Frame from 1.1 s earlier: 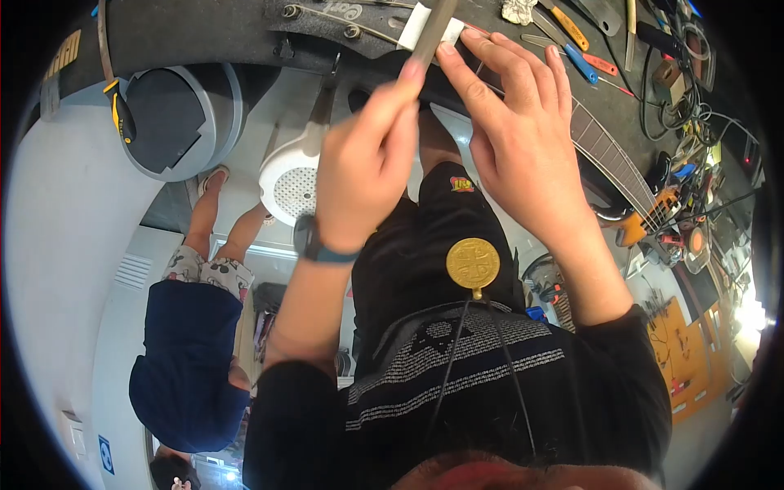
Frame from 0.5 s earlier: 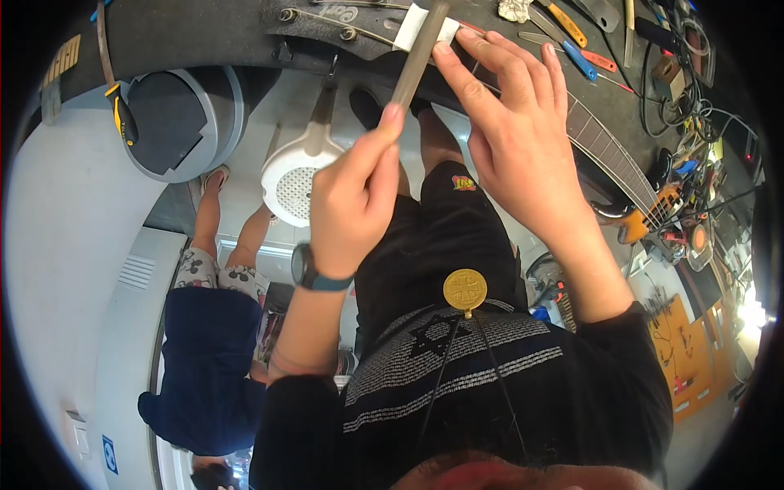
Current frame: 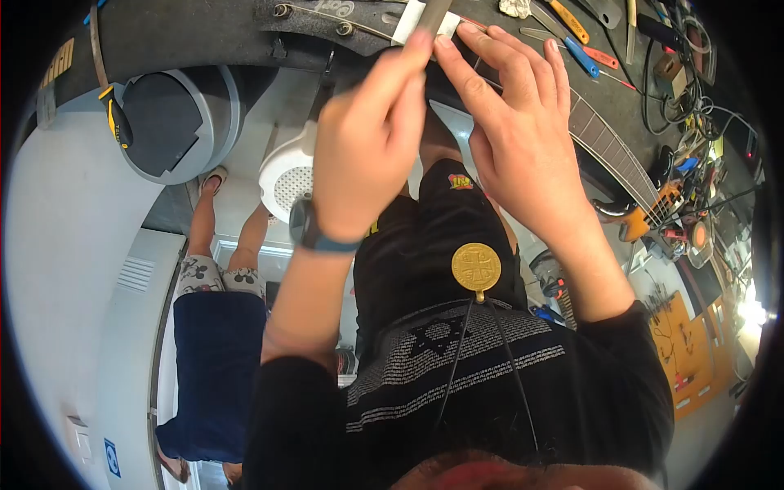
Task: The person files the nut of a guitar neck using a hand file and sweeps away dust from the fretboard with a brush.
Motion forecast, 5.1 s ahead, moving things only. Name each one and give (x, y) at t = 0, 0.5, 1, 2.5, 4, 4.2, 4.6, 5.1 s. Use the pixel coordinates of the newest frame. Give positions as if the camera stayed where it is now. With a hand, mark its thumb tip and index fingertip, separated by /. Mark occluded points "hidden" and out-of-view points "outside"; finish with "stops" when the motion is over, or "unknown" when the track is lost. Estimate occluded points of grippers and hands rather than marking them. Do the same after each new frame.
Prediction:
flat metal hand file: (432, 17) (432, 22) (383, 9) (416, 55) (424, 35) (423, 41) (415, 56) (406, 73)
left hand: (415, 79)/(427, 46) (409, 99)/(423, 58) (372, 73)/(376, 38) (392, 129)/(405, 92) (401, 115)/(412, 85) (401, 114)/(415, 77) (385, 57)/(377, 13) (380, 156)/(389, 118)

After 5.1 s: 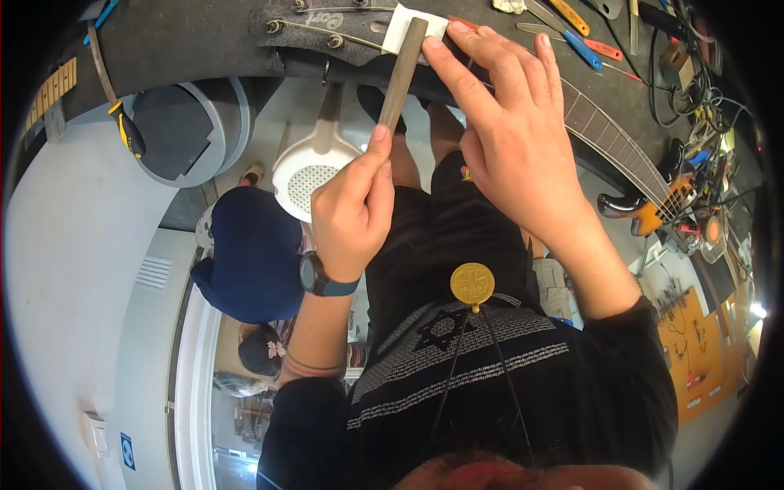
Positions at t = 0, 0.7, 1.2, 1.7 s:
flat metal hand file: (401, 78) (405, 63) (401, 30) (423, 6)
left hand: (380, 160)/(385, 123) (385, 146)/(392, 109) (386, 108)/(386, 68) (406, 72)/(408, 32)

